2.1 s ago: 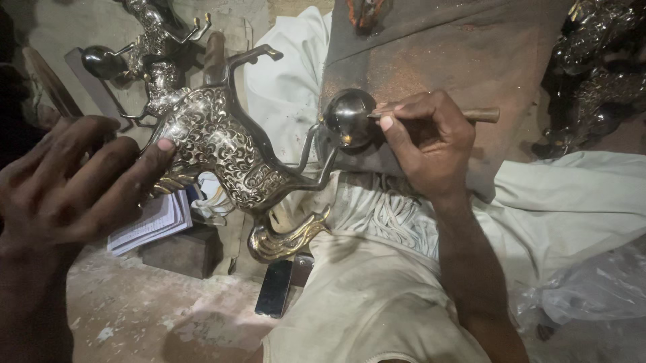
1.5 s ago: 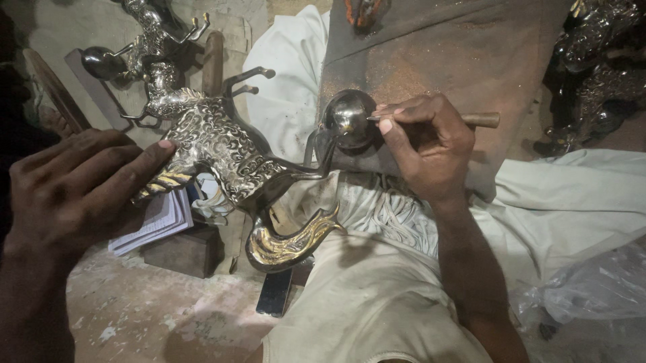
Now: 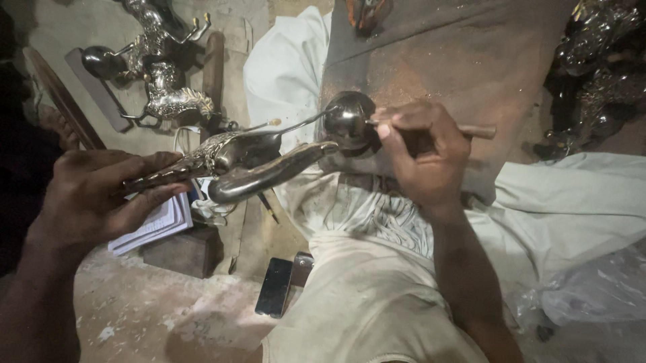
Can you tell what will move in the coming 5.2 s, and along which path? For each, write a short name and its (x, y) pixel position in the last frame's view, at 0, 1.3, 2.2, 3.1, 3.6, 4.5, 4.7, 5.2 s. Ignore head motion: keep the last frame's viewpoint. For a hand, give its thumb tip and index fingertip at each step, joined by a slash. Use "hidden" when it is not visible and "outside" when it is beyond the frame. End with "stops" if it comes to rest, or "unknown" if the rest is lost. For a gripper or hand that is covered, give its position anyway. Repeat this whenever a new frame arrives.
engraved metal horse figurine on a ball: (230, 153) (233, 148) (243, 145) (249, 143) (238, 131) (243, 135) (244, 136) (237, 133)
slim metal engraving chisel: (432, 127) (432, 123) (437, 133) (436, 141) (437, 128) (441, 118) (440, 127) (439, 126)
left hand: (177, 192)/(170, 160) (180, 190)/(174, 189) (203, 176)/(193, 190) (213, 170)/(210, 174) (209, 160)/(200, 132) (194, 146)/(189, 132) (198, 149)/(187, 134) (192, 154)/(185, 138)
right hand: (385, 127)/(396, 121) (381, 124)/(393, 120) (390, 127)/(405, 125) (396, 133)/(416, 121) (397, 126)/(415, 121) (393, 120)/(409, 114) (391, 125)/(405, 121) (394, 124)/(407, 119)

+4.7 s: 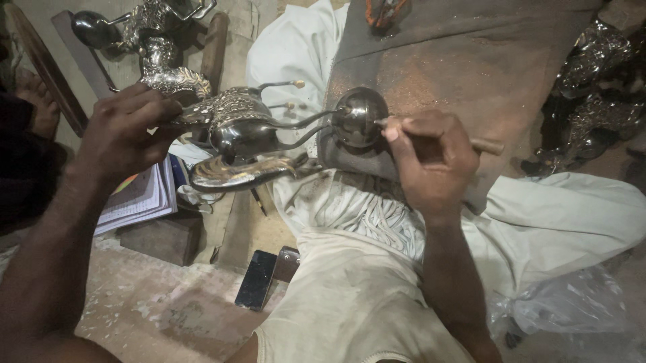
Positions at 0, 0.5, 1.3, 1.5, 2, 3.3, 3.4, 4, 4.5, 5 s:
slim metal engraving chisel: (440, 134) (440, 133) (439, 143) (439, 139) (433, 153) (449, 129) (448, 130) (441, 112) (440, 111) (439, 122)
left hand: (191, 132)/(181, 115) (184, 136)/(178, 119) (196, 153)/(198, 106) (197, 157)/(197, 106) (197, 158)/(195, 114) (172, 138)/(205, 113) (166, 142)/(202, 119) (178, 144)/(179, 123) (172, 149)/(174, 122) (175, 156)/(164, 130)
right hand: (393, 127)/(407, 125) (395, 126)/(409, 123) (394, 134)/(404, 131) (393, 131)/(406, 127) (390, 139)/(402, 139) (409, 121)/(431, 115) (409, 120)/(431, 115) (398, 109)/(416, 105) (394, 108)/(411, 103) (398, 118)/(413, 116)

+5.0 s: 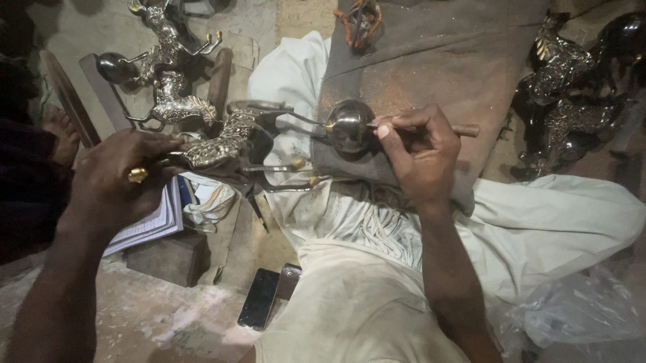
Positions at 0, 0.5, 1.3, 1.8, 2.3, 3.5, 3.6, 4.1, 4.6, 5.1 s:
engraved metal horse figurine on a ball: (232, 139) (227, 135) (234, 132) (239, 130) (242, 126) (244, 134) (242, 133) (241, 135) (241, 134) (245, 138)
left hand: (183, 170)/(174, 146) (176, 156)/(137, 121) (186, 142)/(155, 101) (204, 136)/(181, 85) (227, 155)/(191, 115) (217, 120)/(231, 113) (217, 123)/(232, 106) (213, 129)/(224, 89) (212, 160)/(217, 83) (204, 150)/(225, 82)
right hand: (386, 126)/(399, 123) (383, 132)/(395, 128) (383, 134)/(396, 131) (384, 126)/(397, 122) (391, 121)/(407, 113) (387, 121)/(401, 116) (387, 120)/(401, 115) (382, 127)/(397, 123) stops

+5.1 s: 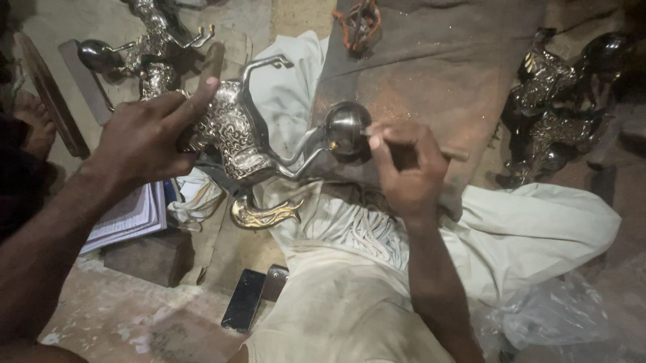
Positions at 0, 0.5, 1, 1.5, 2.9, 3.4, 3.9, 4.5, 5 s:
engraved metal horse figurine on a ball: (235, 136) (235, 136) (237, 136) (234, 132) (229, 147) stops
slim metal engraving chisel: (416, 143) (415, 139) (410, 156) (414, 129) (413, 146) (410, 149) (411, 133) (410, 123) (411, 135)
left hand: (192, 147)/(216, 78) (201, 158)/(220, 94) (206, 158)/(226, 98) (197, 149)/(224, 81) (227, 165)/(237, 149) (220, 185)/(229, 162) (216, 182)/(197, 132) (185, 156)/(220, 135) (206, 165)/(222, 125)
right hand: (376, 138)/(388, 132) (375, 138)/(386, 134) (369, 148)/(379, 147) (376, 126)/(390, 122) (372, 144)/(385, 142) (367, 147)/(380, 145) (373, 133)/(388, 126) (371, 123)/(386, 117) (371, 134)/(384, 129)

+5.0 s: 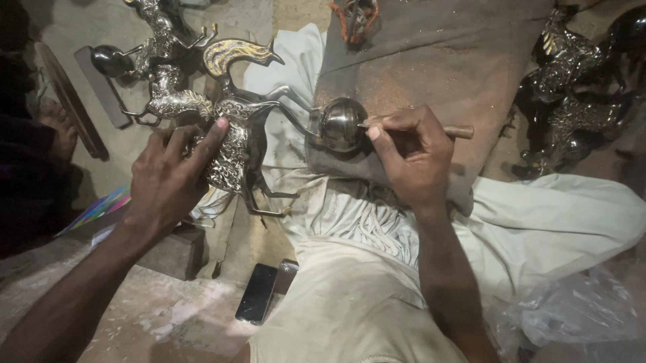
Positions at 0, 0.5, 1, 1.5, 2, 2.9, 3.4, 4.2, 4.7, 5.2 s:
engraved metal horse figurine on a ball: (235, 144) (236, 148) (236, 150) (233, 153) (231, 153) (228, 149) (225, 143) (220, 144) (220, 143) (221, 136)
slim metal engraving chisel: (416, 129) (415, 128) (413, 121) (414, 132) (411, 127) (411, 115) (411, 127) (415, 117) (413, 128) (414, 128)
left hand: (214, 163)/(227, 124) (212, 183)/(226, 123) (202, 189)/(227, 125) (191, 190)/(229, 123) (202, 185)/(234, 116) (183, 183)/(226, 120) (200, 181)/(219, 117) (206, 175)/(195, 126) (201, 168)/(177, 146) (210, 154)/(187, 143)

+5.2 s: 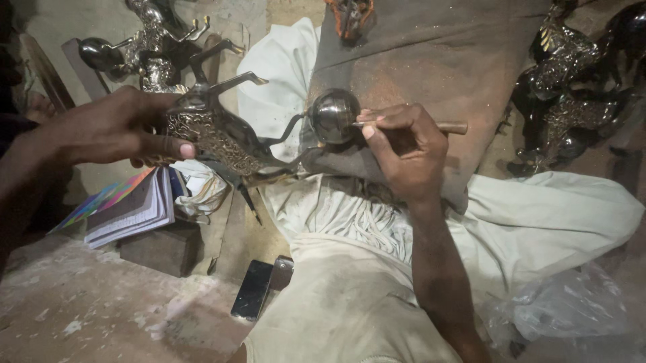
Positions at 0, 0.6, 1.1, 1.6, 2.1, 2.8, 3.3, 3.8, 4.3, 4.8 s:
engraved metal horse figurine on a ball: (214, 133) (219, 139) (220, 139) (230, 121) (304, 151) (262, 155) (250, 158) (245, 158) (245, 156) (241, 147)
slim metal engraving chisel: (410, 126) (412, 119) (407, 126) (404, 128) (439, 119) (431, 108) (426, 101) (421, 94) (422, 99) (423, 102)
left hand: (203, 151)/(179, 140) (204, 147)/(191, 109) (209, 138)/(182, 125) (143, 138)/(126, 81) (248, 204)/(290, 185) (153, 179)/(211, 178) (144, 196)/(195, 195) (137, 207)/(189, 204) (146, 198)/(181, 180) (131, 193)/(179, 146)
right hand: (367, 126)/(379, 123) (372, 123)/(386, 118) (367, 129)/(379, 123) (369, 128)/(384, 117) (403, 117)/(419, 108) (392, 111)/(406, 103) (383, 112)/(399, 101) (377, 110)/(391, 102) (377, 113)/(390, 107) (378, 114)/(392, 109)

